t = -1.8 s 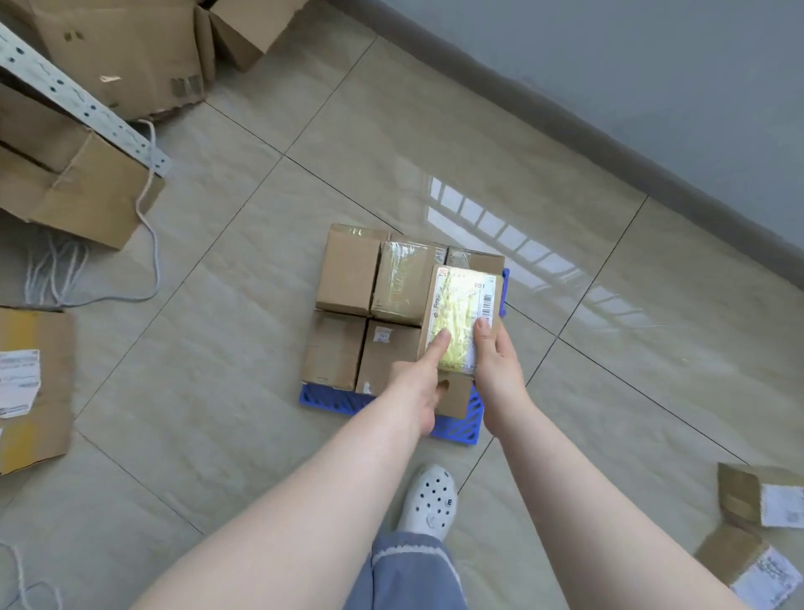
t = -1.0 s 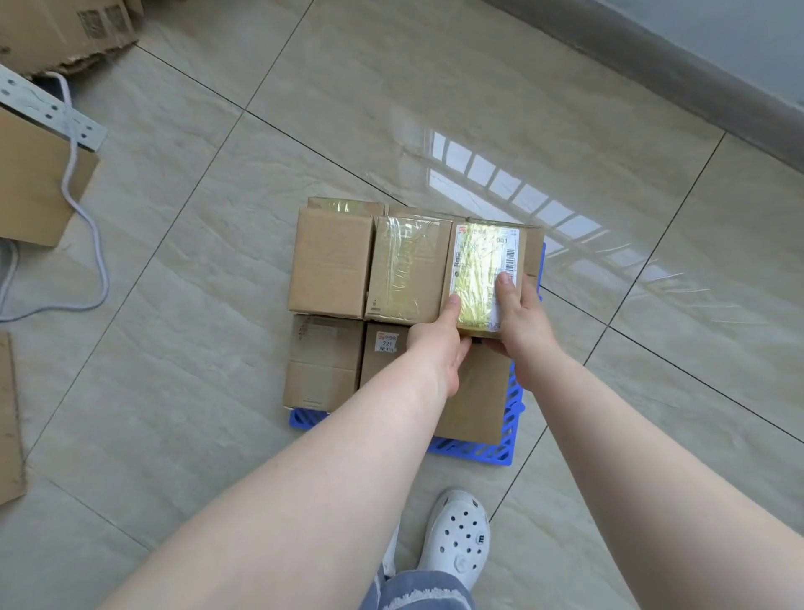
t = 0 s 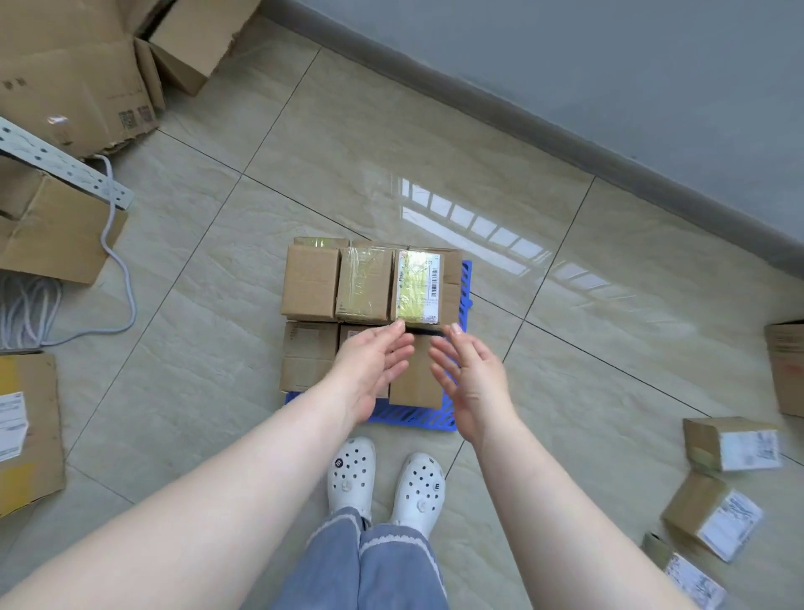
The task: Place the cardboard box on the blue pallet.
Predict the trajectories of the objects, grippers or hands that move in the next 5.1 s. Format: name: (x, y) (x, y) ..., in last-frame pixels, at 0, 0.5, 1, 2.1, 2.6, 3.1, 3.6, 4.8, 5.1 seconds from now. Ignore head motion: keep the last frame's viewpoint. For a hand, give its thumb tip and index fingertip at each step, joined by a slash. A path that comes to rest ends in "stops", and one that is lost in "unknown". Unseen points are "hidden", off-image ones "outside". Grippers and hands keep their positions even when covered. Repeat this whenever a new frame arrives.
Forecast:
cardboard box with label marked 877: (685, 576) (685, 576) (685, 576) (685, 576) (685, 576) (698, 596) outside outside outside
left hand: (404, 324)/(407, 331) outside unknown
right hand: (450, 329)/(441, 332) outside unknown

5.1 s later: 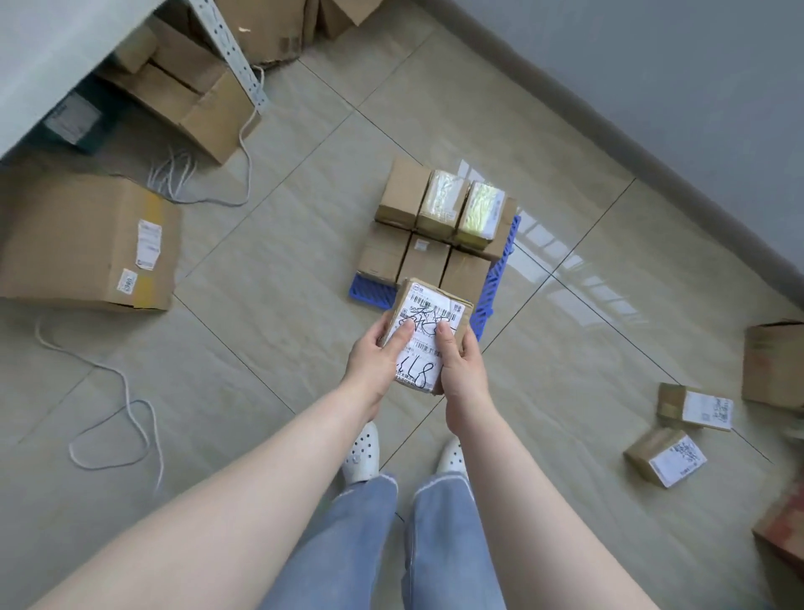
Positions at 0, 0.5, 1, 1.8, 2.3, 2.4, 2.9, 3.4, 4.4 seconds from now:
cardboard box with label marked 877: (425, 335) (401, 247) (387, 242) stops
left hand: (413, 325)/(416, 317) (394, 231)/(391, 241) (383, 234)/(381, 236) (383, 232)/(369, 237) (399, 208)/(400, 213) (409, 196)/(410, 200) (560, 184)/(560, 191) outside outside
right hand: (437, 323)/(436, 315) (412, 236)/(407, 242) (394, 234)/(394, 234) (403, 235)/(421, 246) (442, 213)/(432, 223) (458, 201)/(446, 211) (635, 252)/(605, 247) outside outside

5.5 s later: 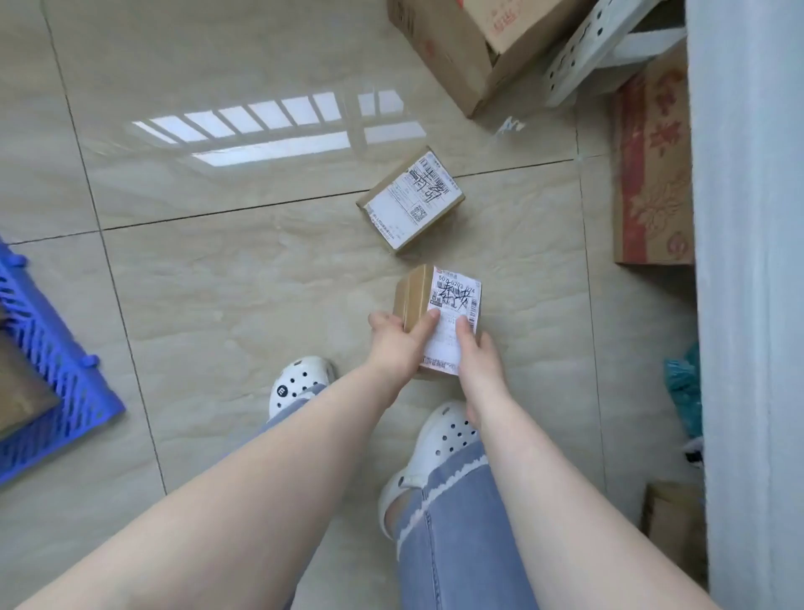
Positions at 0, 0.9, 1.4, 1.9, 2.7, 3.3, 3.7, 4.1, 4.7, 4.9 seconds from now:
cardboard box with red-edged white label: (440, 318) hidden hidden outside outside outside stops

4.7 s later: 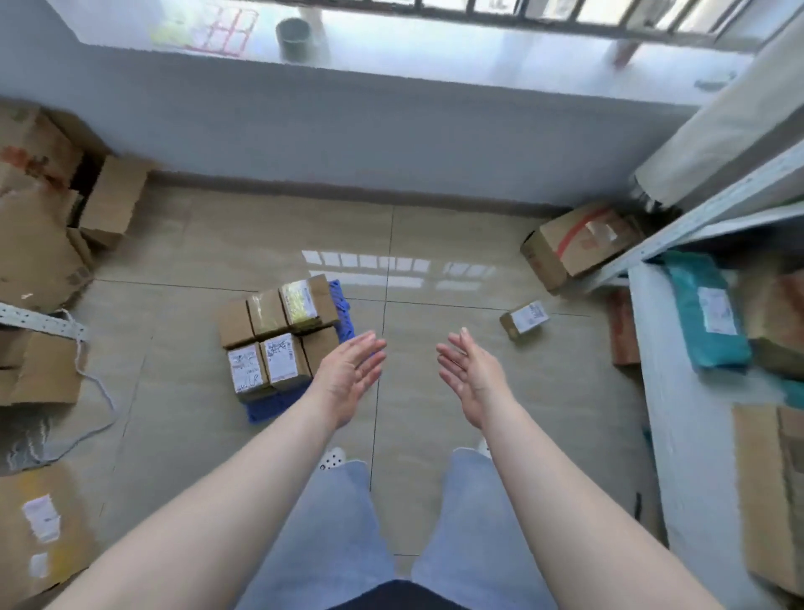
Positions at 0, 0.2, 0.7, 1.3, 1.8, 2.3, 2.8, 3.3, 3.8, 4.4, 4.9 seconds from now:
cardboard box with QR code label: (524, 319) (524, 319) (524, 319) (524, 319) (527, 326) (556, 314) (576, 318) (530, 365) (327, 460) (301, 465) (204, 434)
left hand: (377, 338)/(377, 334) (467, 325)/(463, 322) (593, 299)/(581, 302) (548, 293)/(530, 288) (531, 314)/(518, 315) (574, 286)/(541, 289) (593, 304)/(568, 302) (558, 364)/(521, 355) (301, 483)/(302, 463) (266, 491)/(271, 467) (163, 430)/(176, 421)
right hand: (459, 331)/(444, 338) (564, 336)/(545, 343) (668, 302)/(648, 313) (566, 312)/(561, 328) (538, 316)/(530, 323) (572, 297)/(562, 297) (611, 298)/(595, 293) (559, 355)/(538, 344) (322, 469)/(315, 446) (287, 471)/(280, 461) (185, 422)/(188, 421)

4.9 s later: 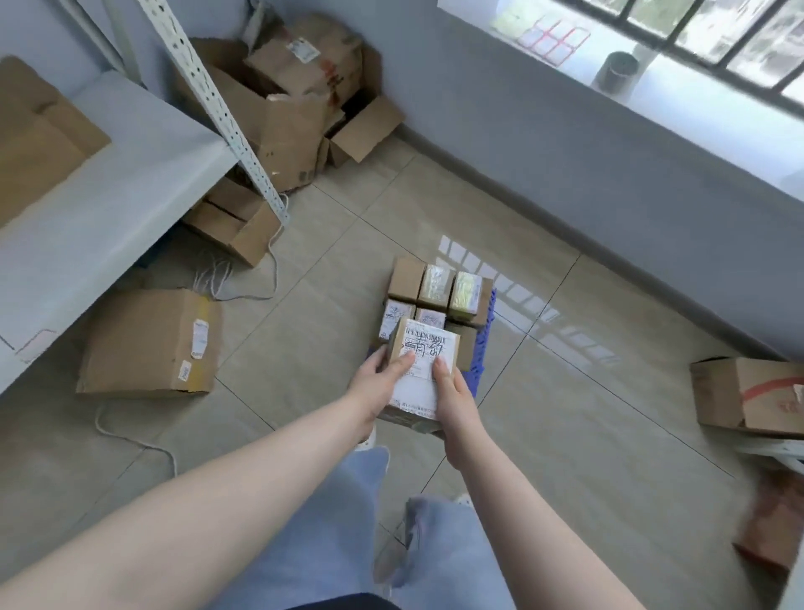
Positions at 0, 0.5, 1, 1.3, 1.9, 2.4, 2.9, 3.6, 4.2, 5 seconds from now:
cardboard box with QR code label: (418, 371) (461, 366) (463, 352) (461, 348) stops
left hand: (417, 354)/(413, 350) (455, 365)/(454, 353) (436, 337)/(427, 327) (420, 323)/(395, 307) (404, 323)/(385, 318) (420, 341)/(390, 305) (425, 351)/(401, 311) (405, 296)/(373, 285) (414, 284)/(401, 279) (411, 290)/(386, 283)
right hand: (436, 358)/(427, 356) (472, 359)/(464, 358) (471, 345)/(469, 344) (469, 342)/(467, 341) (459, 331)/(465, 330) (453, 333)/(461, 333) (451, 337)/(460, 335) (474, 316)/(500, 314) (459, 295)/(469, 300) (465, 304)/(483, 309)

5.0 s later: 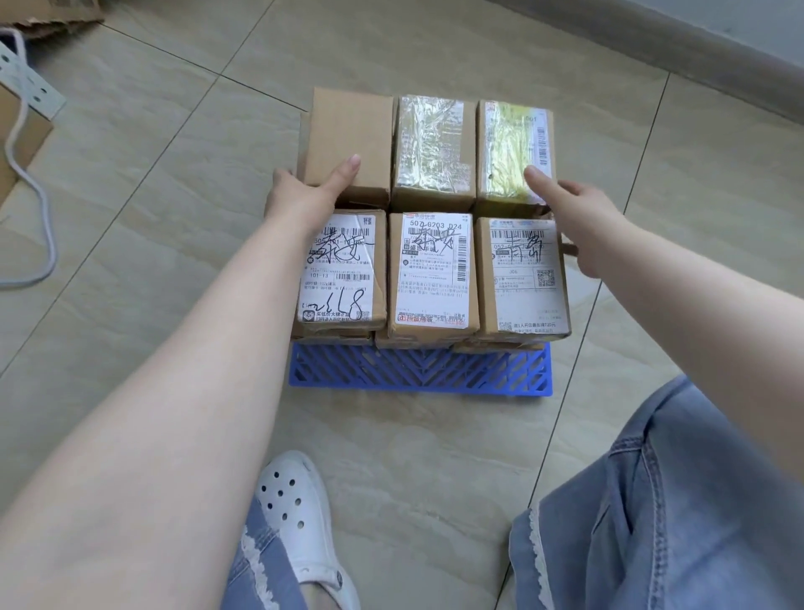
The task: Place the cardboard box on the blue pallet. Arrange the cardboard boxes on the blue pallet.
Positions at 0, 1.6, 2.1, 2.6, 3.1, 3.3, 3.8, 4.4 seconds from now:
cardboard box with yellow tape: (516, 155) (514, 148) (541, 99) (566, 67) (609, 23) outside outside outside
cardboard box with label marked 877: (340, 269) (340, 269) (361, 173) (377, 106) (442, 38) (478, 8) outside outside
cardboard box with red-edged white label: (433, 273) (433, 273) (444, 192) (458, 138) (508, 75) (542, 43) (568, 24) outside
cardboard box with QR code label: (524, 278) (524, 278) (528, 210) (539, 167) (581, 109) (610, 78) (634, 52) (633, 25)
blue plastic pallet: (425, 279) (422, 276) (438, 227) (454, 205) (477, 178) (491, 159) (497, 149) (507, 115)
plain brown cardboard box: (350, 145) (344, 140) (383, 69) (419, 23) outside outside outside outside
cardboard box with clear tape: (435, 150) (432, 141) (464, 82) (493, 47) outside outside outside outside
left hand: (357, 152)/(290, 166) (398, 359)/(400, 368) (410, 296)/(384, 308) (416, 265)/(391, 285) (450, 228)/(428, 229) (466, 209)/(449, 203) (484, 185)/(460, 189) (486, 163)/(469, 165)
right hand: (522, 160)/(552, 181) (439, 362)/(432, 383) (435, 310)/(437, 333) (444, 278)/(438, 300) (476, 226)/(466, 240) (497, 208)/(495, 218) (506, 192)/(508, 205) (512, 169)/(511, 181)

